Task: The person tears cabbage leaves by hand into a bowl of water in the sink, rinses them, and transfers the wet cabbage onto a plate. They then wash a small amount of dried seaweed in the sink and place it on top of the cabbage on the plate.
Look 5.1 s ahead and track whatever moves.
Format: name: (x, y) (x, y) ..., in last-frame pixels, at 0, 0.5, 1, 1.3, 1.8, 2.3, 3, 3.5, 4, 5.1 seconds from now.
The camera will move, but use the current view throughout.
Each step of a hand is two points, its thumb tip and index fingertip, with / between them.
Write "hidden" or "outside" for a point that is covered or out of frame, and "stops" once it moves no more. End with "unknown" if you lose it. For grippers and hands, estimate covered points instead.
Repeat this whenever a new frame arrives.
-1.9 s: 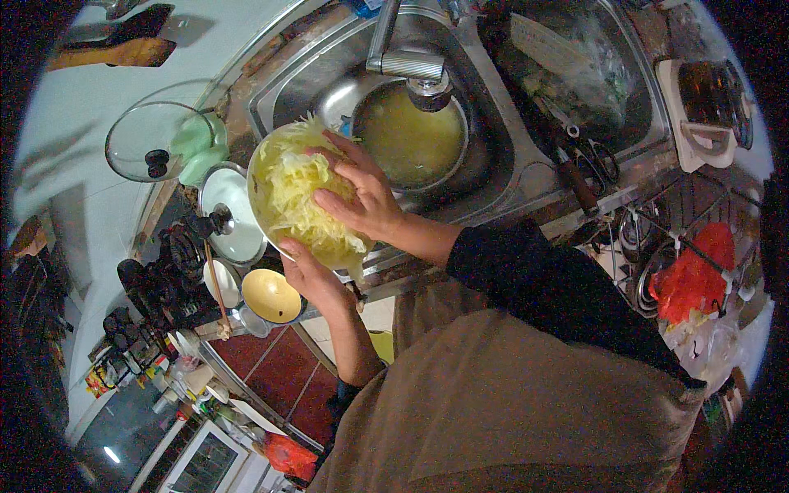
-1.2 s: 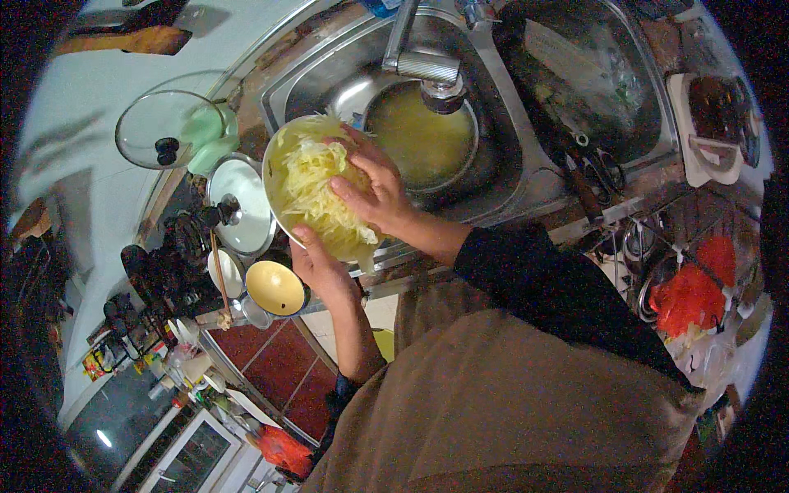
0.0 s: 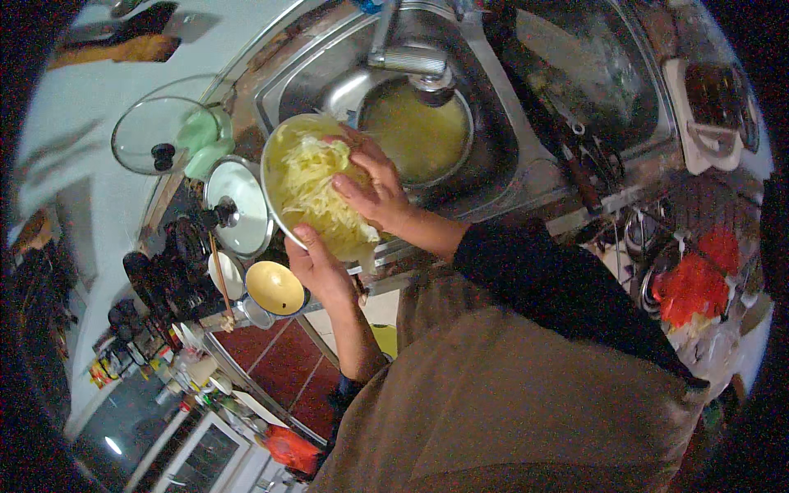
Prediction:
white plate of shredded cabbage: (319, 189) (316, 187) (340, 183) (363, 179) (367, 185) (370, 190) (356, 237) (349, 261) stops
left hand: (299, 226)/(308, 218) (291, 228)/(296, 213) (306, 229)/(328, 203) (323, 224)/(352, 193) unknown
right hand: (337, 181)/(332, 147) (332, 182)/(329, 147) (332, 188)/(326, 147) (344, 175)/(333, 137) (314, 170)/(301, 139) (326, 176)/(311, 167) (423, 121)/(427, 108) (431, 138)/(421, 104) (430, 149)/(416, 121) (396, 122)/(398, 102)

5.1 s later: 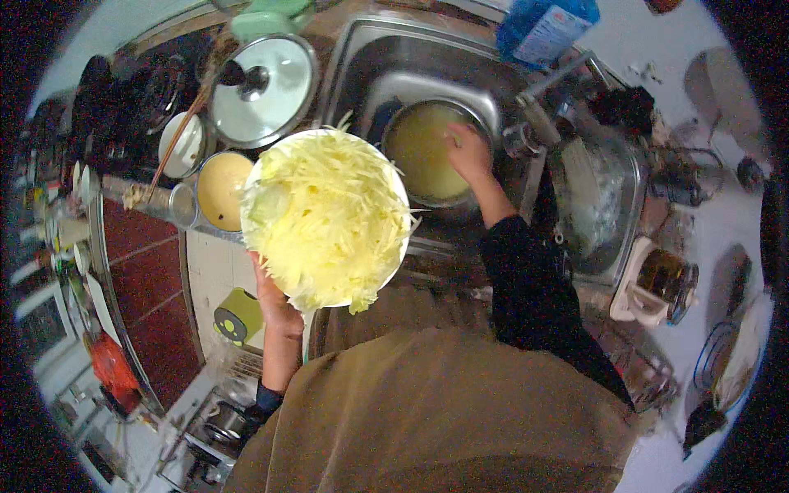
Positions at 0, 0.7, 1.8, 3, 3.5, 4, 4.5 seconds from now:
white plate of shredded cabbage: (327, 218) (324, 225) (289, 271) (176, 302) (124, 281) (107, 193) (113, 118)
left hand: (251, 258)/(270, 237) (250, 265)/(277, 237) (249, 312)/(269, 276) (189, 346)/(192, 316) (131, 320)/(139, 297) (100, 234)/(116, 215) (98, 141)/(119, 122)
right hand: (440, 137)/(449, 124) (443, 139)/(443, 125) (513, 122)/(524, 111) (514, 71)/(530, 70) (258, 110)/(262, 107) (137, 205)/(144, 206) (151, 137)/(153, 136)

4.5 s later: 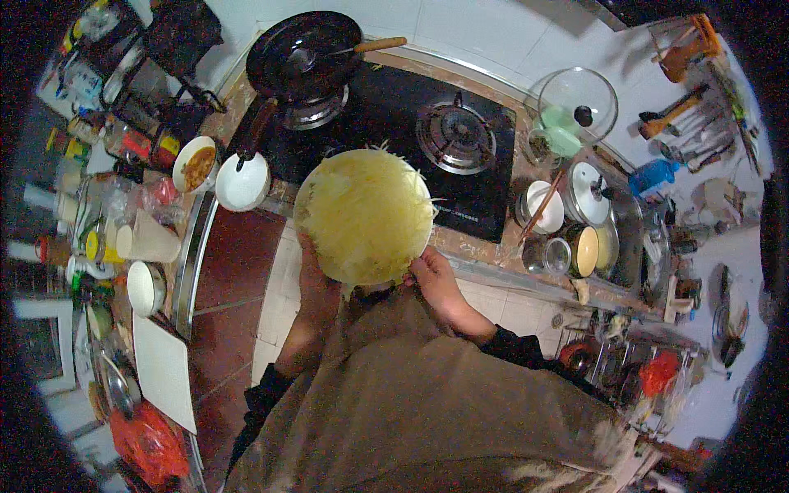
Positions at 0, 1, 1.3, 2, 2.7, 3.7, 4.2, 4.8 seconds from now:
white plate of shredded cabbage: (364, 217) (474, 142) (472, 126) stops
clear glass bowl: (540, 145) (540, 145) (540, 145) (540, 145) (537, 146) (532, 172) (513, 344) (590, 369)
clump of dried seaweed: (539, 147) (539, 147) (539, 147) (539, 147) (535, 143) (522, 162) (500, 336) (582, 366)
left hand: (304, 236)/(326, 215) (272, 242)/(287, 240) (266, 248)/(281, 250) (280, 245)/(293, 244) (289, 239)/(303, 241) (365, 223)/(372, 225) (498, 313)/(502, 329) (579, 356)/(576, 364)
right hand: (411, 258)/(401, 255) (483, 185)/(477, 189) (479, 162)/(471, 166) (473, 163)/(464, 164) (523, 160)/(525, 159) (532, 202)/(523, 197) (515, 367)/(506, 361) (598, 388)/(585, 386)

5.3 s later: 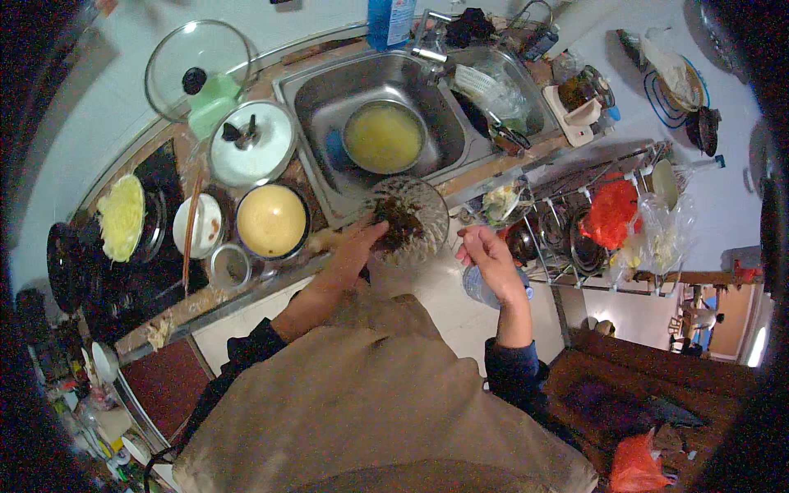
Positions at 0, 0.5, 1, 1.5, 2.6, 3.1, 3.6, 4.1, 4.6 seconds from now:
clear glass bowl: (406, 219) (401, 148) (415, 121) (412, 119) (413, 113) (383, 130) (366, 142) (356, 151) (348, 152)
clump of dried seaweed: (396, 223) (400, 156) (412, 126) (411, 124) (413, 116) (382, 132) (364, 152) (358, 164) (350, 165)
left hand: (384, 227)/(385, 214) (384, 151)/(379, 159) (392, 124)/(400, 135) (390, 125)/(402, 133) (391, 119)/(400, 127) (358, 138)/(375, 146) (342, 155)/(365, 157) (330, 167)/(354, 165) (325, 169)/(351, 166)
right hand: (467, 237)/(460, 237) (461, 82)/(451, 87) (435, 68)/(422, 67) (439, 66)/(425, 65) (437, 59)/(423, 62) (398, 145)/(384, 125) (372, 151)/(357, 144) (369, 158)/(355, 161) (358, 166)/(341, 165)

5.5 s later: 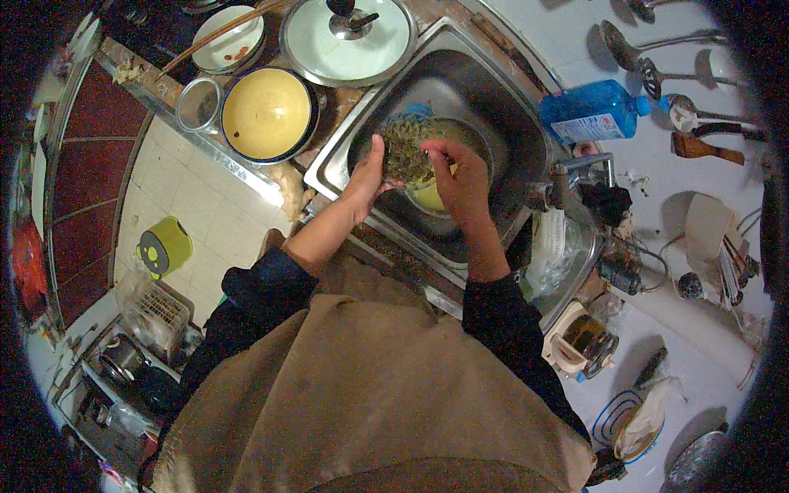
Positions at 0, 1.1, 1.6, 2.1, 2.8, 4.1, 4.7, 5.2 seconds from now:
clear glass bowl: (408, 152) (405, 166) (386, 171) (397, 178) (415, 187) (413, 165) (367, 170) (254, 173)
clump of dried seaweed: (406, 158) (398, 154) hidden hidden hidden (419, 171) (373, 163) (216, 180)
left hand: (376, 135)/(400, 154) (370, 159)/(410, 175) (367, 164)/(411, 169) (387, 167)/(411, 172) (382, 177)/(423, 188) (381, 145)/(398, 169) (317, 157)/(349, 165) (194, 177)/(246, 166)
right hand: (433, 151)/(426, 141) (391, 206)/(403, 192) (394, 203)/(406, 189) (395, 206)/(401, 190) (397, 210)/(412, 199) (421, 160)/(412, 147) (393, 164)/(376, 142) (219, 176)/(207, 158)

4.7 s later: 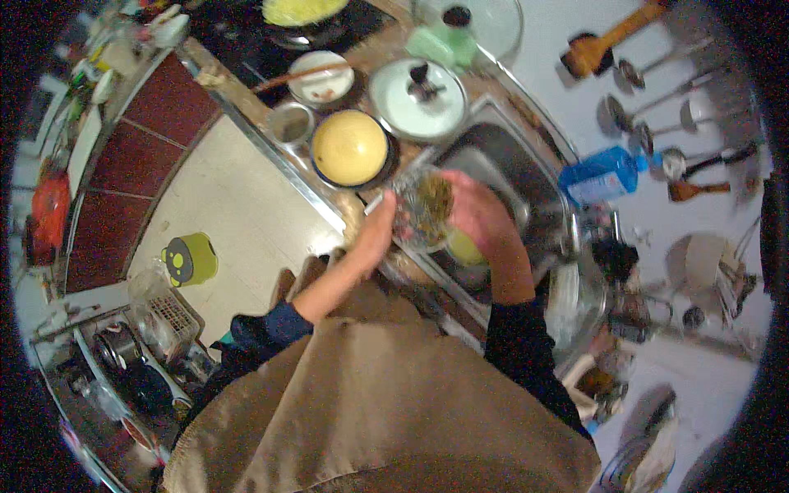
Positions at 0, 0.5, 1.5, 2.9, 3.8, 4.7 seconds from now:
clear glass bowl: (422, 210) (336, 190) (187, 82) (227, 29) (244, 31) (247, 39)
clump of dried seaweed: (434, 197) (320, 179) (166, 67) outside outside hidden
left hand: (387, 190)/(405, 205) (287, 178)/(325, 186) (158, 83)/(190, 84) (206, 20)/(231, 33) (222, 25)/(244, 36) (222, 31)/(245, 44)
right hand: (449, 199)/(437, 183) (327, 175)/(313, 161) (175, 60)/(167, 54) outside (217, 32)/(211, 25) outside

